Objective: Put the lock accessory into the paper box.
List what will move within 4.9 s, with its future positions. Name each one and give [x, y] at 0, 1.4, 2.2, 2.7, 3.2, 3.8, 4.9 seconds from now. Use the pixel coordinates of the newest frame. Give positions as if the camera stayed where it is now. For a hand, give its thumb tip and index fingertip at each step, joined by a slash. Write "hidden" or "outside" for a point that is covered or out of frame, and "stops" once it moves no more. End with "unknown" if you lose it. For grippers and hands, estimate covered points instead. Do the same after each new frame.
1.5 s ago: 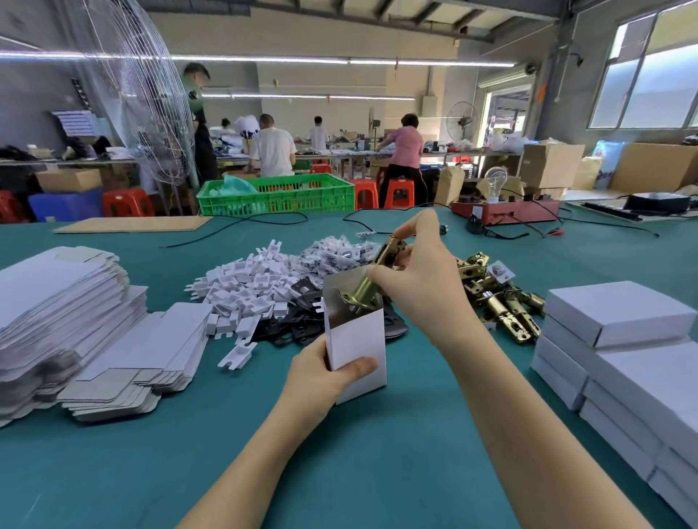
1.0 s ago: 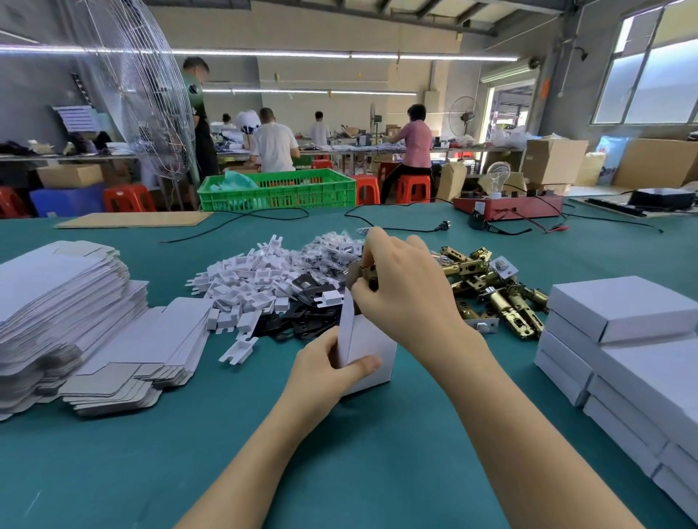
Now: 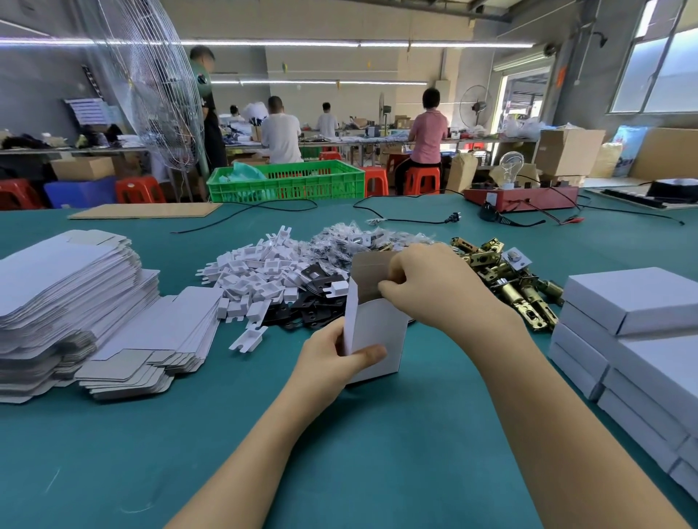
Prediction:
white paper box: [374, 327] hidden hidden [380, 332] [379, 337] [372, 333] [345, 321]
white plastic piece: [249, 339] [244, 342] [246, 315] [398, 257] [367, 310] hidden hidden
right hand: [391, 282]/[412, 290] [257, 332]/[269, 334] [257, 313]/[263, 317] [409, 250]/[408, 249] [371, 300]/[363, 303] [410, 248]/[402, 254] [400, 313]/[406, 312]

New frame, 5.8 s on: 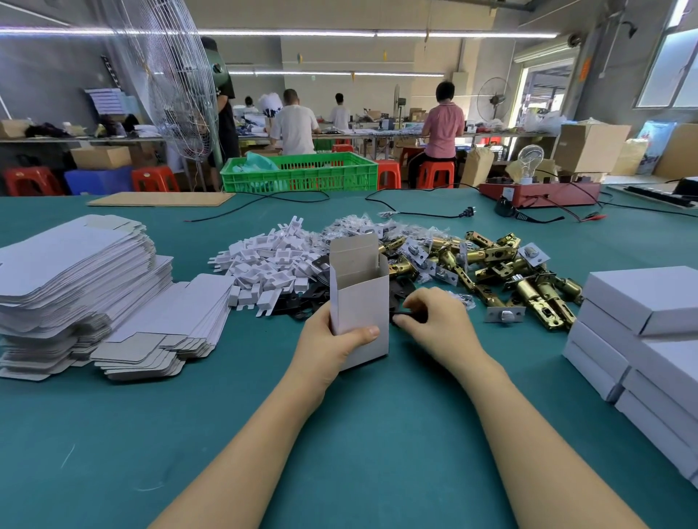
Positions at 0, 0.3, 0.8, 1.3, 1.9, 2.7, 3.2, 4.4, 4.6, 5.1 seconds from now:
white paper box: [360, 311] [359, 310] [360, 309] [360, 311] [380, 324] [383, 328] [383, 328] [384, 328] [384, 328] [360, 313]
black strike plate: [408, 314] [415, 326] [419, 334] [421, 316] [449, 227] [388, 272] [382, 293] hidden hidden hidden
left hand: [376, 330]/[365, 304] [376, 330]/[364, 305] [380, 329]/[365, 303] [381, 329]/[365, 303] [394, 341]/[392, 314] [399, 345]/[396, 315] [401, 348]/[396, 320] [400, 348]/[397, 319] [401, 349]/[398, 320] [380, 325]/[366, 306]
right hand: [396, 314]/[403, 311] [395, 332]/[410, 326] [406, 337]/[413, 340] [419, 308]/[416, 294] [452, 223]/[443, 224] [392, 254]/[393, 254] [381, 282]/[381, 282] [399, 284]/[391, 285] [407, 262]/[403, 266] [463, 271]/[455, 264]

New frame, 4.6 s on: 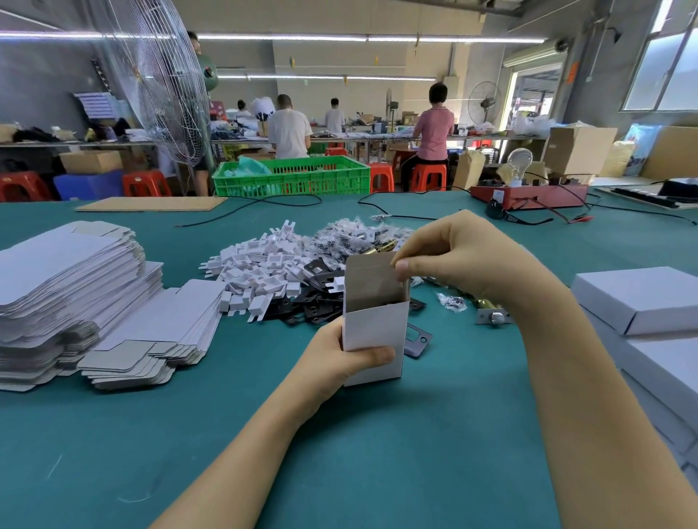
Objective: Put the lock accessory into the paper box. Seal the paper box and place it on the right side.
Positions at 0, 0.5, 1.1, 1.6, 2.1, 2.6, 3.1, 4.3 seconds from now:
white paper box: [375, 332] [351, 317] [362, 321] [375, 329] [374, 332] [374, 331] [371, 331] [378, 349]
small clear bag of screws: [452, 302] [452, 302] [446, 313] [430, 243] [375, 277] hidden hidden hidden
left hand: [392, 353]/[389, 323] [372, 329]/[358, 310] [380, 334]/[369, 312] [393, 351]/[390, 324] [393, 349]/[388, 320] [391, 350]/[388, 325] [382, 314]/[381, 312] [360, 311]/[373, 303]
right hand: [397, 266]/[393, 270] [454, 273]/[445, 266] [460, 304]/[453, 296] [436, 241]/[429, 236] [381, 267]/[381, 248] [393, 235]/[394, 244] [399, 290]/[367, 311] [413, 294]/[362, 304]

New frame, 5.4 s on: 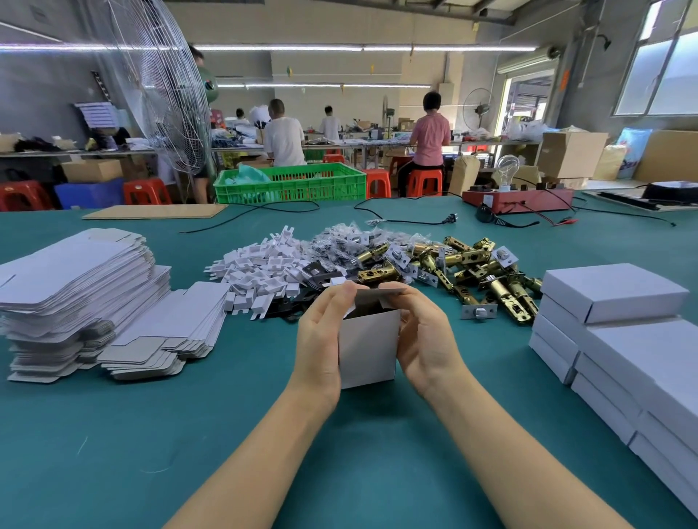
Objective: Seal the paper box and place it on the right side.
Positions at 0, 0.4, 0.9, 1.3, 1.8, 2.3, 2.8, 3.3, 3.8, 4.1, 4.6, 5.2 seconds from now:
white paper box: [368, 342] [367, 337] [369, 335] [367, 337] [367, 338] [367, 340] [364, 342] [365, 342] [381, 333] [562, 240] [678, 314] [671, 330]
left hand: [357, 285]/[372, 289] [345, 302]/[363, 292] [344, 288]/[356, 278] [346, 292]/[357, 282] [347, 296]/[358, 297] [348, 299]/[359, 300] [352, 313]/[356, 310] [353, 319]/[345, 292] [357, 308]/[371, 314] [357, 310]/[371, 323] stops
right hand: [386, 295]/[374, 287] [377, 292]/[373, 288] [379, 287]/[372, 285] [377, 289]/[370, 289] [379, 294]/[370, 294] [382, 297]/[373, 297] [374, 310]/[369, 305] [361, 319]/[384, 293] [359, 358]/[360, 291] [511, 266]/[537, 200] [607, 329]/[668, 272] [583, 296]/[667, 270]

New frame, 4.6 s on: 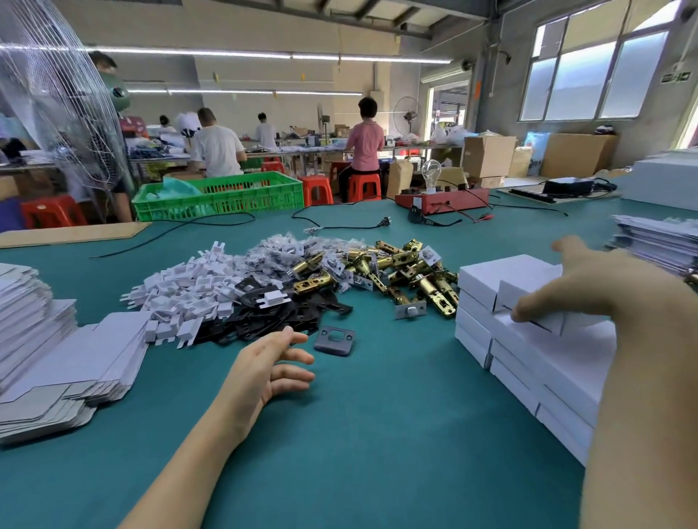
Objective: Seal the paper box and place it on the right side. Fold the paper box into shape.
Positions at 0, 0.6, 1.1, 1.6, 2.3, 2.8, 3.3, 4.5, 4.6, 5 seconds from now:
white paper box: [551, 299] [544, 313] stops
white folding carton blank: [76, 365] [76, 365] [76, 365] [83, 360] [144, 326] [319, 326] [294, 310] [301, 309] [311, 306] [295, 302]
left hand: [290, 329]/[307, 339] [289, 325]/[306, 340] [202, 324]/[208, 323] [99, 367]/[75, 384] [75, 318]/[107, 358] [299, 352]/[286, 326] [288, 329]/[298, 321] [307, 359]/[312, 297] [319, 360]/[291, 292] [309, 338]/[253, 289]
right hand: [507, 316]/[551, 261] [488, 289]/[550, 259] [347, 343]/[357, 356] [361, 333]/[364, 343] [354, 319]/[358, 334] [334, 309]/[332, 300] [316, 295]/[313, 287] [345, 297]/[351, 304] [340, 290]/[347, 290] [300, 299]/[310, 294]

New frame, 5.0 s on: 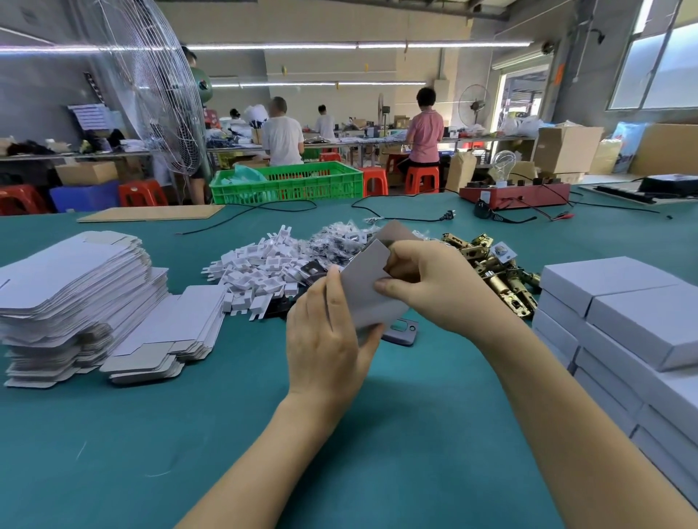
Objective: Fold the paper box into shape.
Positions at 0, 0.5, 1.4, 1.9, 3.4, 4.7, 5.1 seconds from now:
white folding carton blank: [372, 286] [379, 297] [381, 285] [369, 280] [377, 295] [372, 322] [371, 326]
left hand: [377, 323]/[329, 270] [376, 315]/[337, 279] [396, 344]/[330, 272] [414, 303]/[367, 267] [350, 255]/[368, 253] [342, 267]/[351, 255] [354, 252]/[357, 258]
right hand: [375, 283]/[387, 279] [373, 274]/[387, 260] [371, 258]/[380, 268] [364, 242]/[379, 248] [416, 243]/[407, 243] [396, 243]/[380, 252] [392, 241]/[377, 266]

